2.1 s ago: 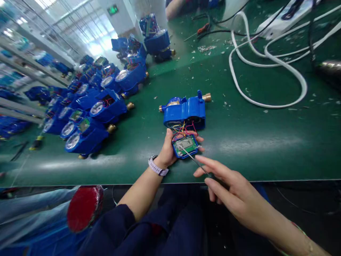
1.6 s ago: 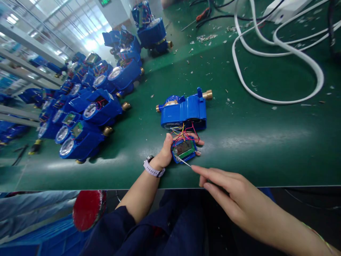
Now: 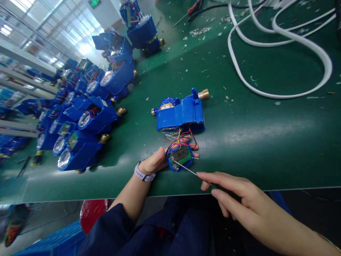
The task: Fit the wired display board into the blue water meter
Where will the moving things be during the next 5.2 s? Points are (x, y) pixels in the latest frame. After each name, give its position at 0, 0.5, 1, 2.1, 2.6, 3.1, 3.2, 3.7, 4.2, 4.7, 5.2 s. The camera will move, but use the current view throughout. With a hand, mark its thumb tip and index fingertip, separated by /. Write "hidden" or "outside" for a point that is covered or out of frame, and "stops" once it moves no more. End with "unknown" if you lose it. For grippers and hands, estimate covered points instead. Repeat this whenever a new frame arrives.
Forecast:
dark-handled screwdriver: (204, 180) (195, 179) (194, 178) (190, 179) (187, 179) (186, 177) (186, 179) (186, 182) (188, 178) (191, 180) hidden
left hand: (163, 148)/(190, 139) (158, 134)/(190, 138) (165, 134)/(192, 141) (170, 140)/(187, 141) (170, 140)/(186, 140) (169, 139)/(187, 140) (169, 139)/(186, 139) (168, 139)/(186, 139) (169, 141)/(185, 139) (173, 142)/(186, 139) (171, 143)/(186, 139)
right hand: (213, 189)/(194, 174) (205, 187)/(184, 172) (204, 187)/(183, 173) (198, 187)/(181, 174) (196, 190)/(179, 174) (195, 190)/(179, 173) (193, 188)/(178, 173) (189, 186)/(176, 172) (194, 184)/(177, 167) (190, 181)/(176, 159) (197, 188)/(176, 164)

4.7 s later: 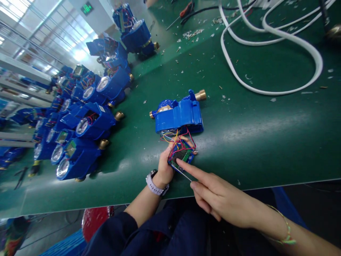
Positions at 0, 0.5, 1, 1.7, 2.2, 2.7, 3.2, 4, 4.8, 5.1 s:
wired display board in blue holder: (181, 156) (182, 157) (184, 153) (184, 158) (185, 156) (184, 153) (183, 158) (183, 159) (185, 159) (187, 161)
dark-handled screwdriver: (193, 182) hidden hidden (199, 180) (201, 181) (203, 183) stops
left hand: (173, 144)/(186, 141) (171, 145)/(186, 140) (172, 142)/(185, 138) (175, 145)/(191, 143) (173, 145)/(187, 142) (170, 142)/(185, 138) (173, 145)/(190, 143) (173, 144)/(191, 142) (174, 146)/(192, 142) (177, 148)/(195, 146)
right hand: (192, 183)/(177, 161) (200, 189)/(177, 166) (206, 190)/(181, 164) (197, 181)/(179, 172) (207, 187)/(183, 171) (209, 184)/(184, 168) (205, 189)/(188, 166) (232, 198)/(199, 184) stops

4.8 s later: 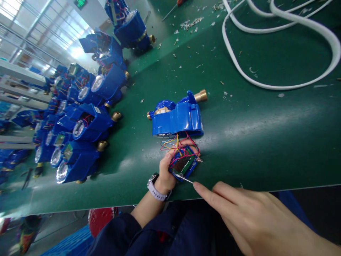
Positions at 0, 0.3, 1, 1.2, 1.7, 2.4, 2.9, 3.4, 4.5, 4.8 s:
right hand: (236, 208)/(197, 188) (234, 208)/(197, 189) (217, 205)/(192, 186) (216, 205)/(191, 186) (212, 205)/(190, 185) (200, 193)/(179, 171) (191, 193)/(179, 172) (201, 179)/(190, 171) (237, 206)/(196, 185) (233, 204)/(196, 183)

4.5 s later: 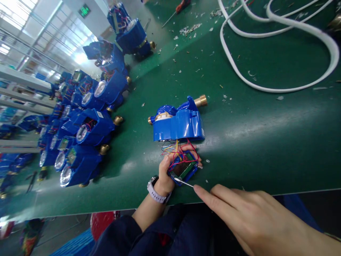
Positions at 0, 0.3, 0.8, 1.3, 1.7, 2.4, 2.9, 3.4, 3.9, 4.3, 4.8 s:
wired display board in blue holder: (185, 169) (185, 170) (187, 170) (184, 166) (183, 165) (184, 163) (183, 161) (182, 160) (183, 162) (183, 167) (183, 166)
dark-handled screwdriver: (202, 191) (204, 195) (204, 199) (196, 194) hidden hidden hidden hidden (190, 191) (199, 186) (215, 199)
right hand: (239, 211)/(197, 190) (234, 209)/(197, 188) (220, 209)/(195, 194) (200, 199)/(183, 177) (187, 193)/(171, 172) (191, 191)/(174, 173) (190, 190)/(173, 171) unknown

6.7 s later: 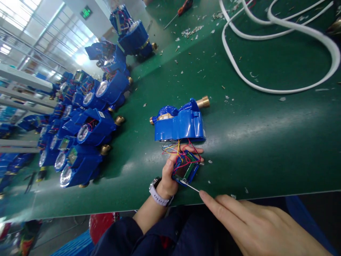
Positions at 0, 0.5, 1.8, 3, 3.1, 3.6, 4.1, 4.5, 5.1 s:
dark-handled screwdriver: (208, 198) (208, 200) (208, 196) (202, 194) (203, 192) (203, 198) (207, 192) (208, 193) (199, 194)
left hand: (173, 158)/(193, 152) (176, 159)/(194, 153) (179, 161)/(198, 154) (176, 158)/(192, 150) (175, 157)/(192, 150) (175, 155)/(191, 150) (176, 160)/(195, 154) (176, 161)/(196, 156) (173, 157)/(190, 150)
right hand: (241, 217)/(202, 196) (238, 221)/(200, 195) (230, 211)/(198, 193) (211, 203)/(190, 187) (214, 203)/(192, 187) (209, 204)/(191, 188) (233, 207)/(197, 190) (234, 208)/(197, 187) (206, 202)/(187, 189)

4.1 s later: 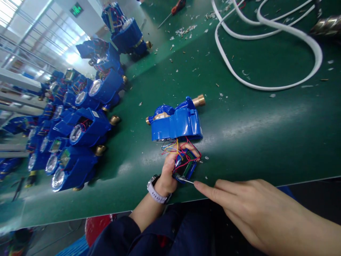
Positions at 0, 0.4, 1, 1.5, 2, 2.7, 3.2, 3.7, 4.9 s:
dark-handled screwdriver: (204, 187) (205, 187) (197, 190) (201, 191) (205, 192) (202, 192) (203, 199) (202, 195) (194, 185)
left hand: (173, 157)/(192, 150) (174, 157)/(192, 152) (170, 153)/(187, 147) (172, 155)/(187, 147) (173, 155)/(187, 147) (171, 154)/(188, 148) (170, 154)/(185, 146) (173, 155)/(185, 147) (168, 152)/(184, 147)
right hand: (230, 200)/(195, 185) (231, 200)/(194, 183) (204, 197)/(185, 185) (216, 201)/(191, 187) (231, 203)/(199, 192) (214, 204)/(193, 185) (205, 202)/(187, 187) (208, 202)/(189, 185) (208, 197)/(185, 181)

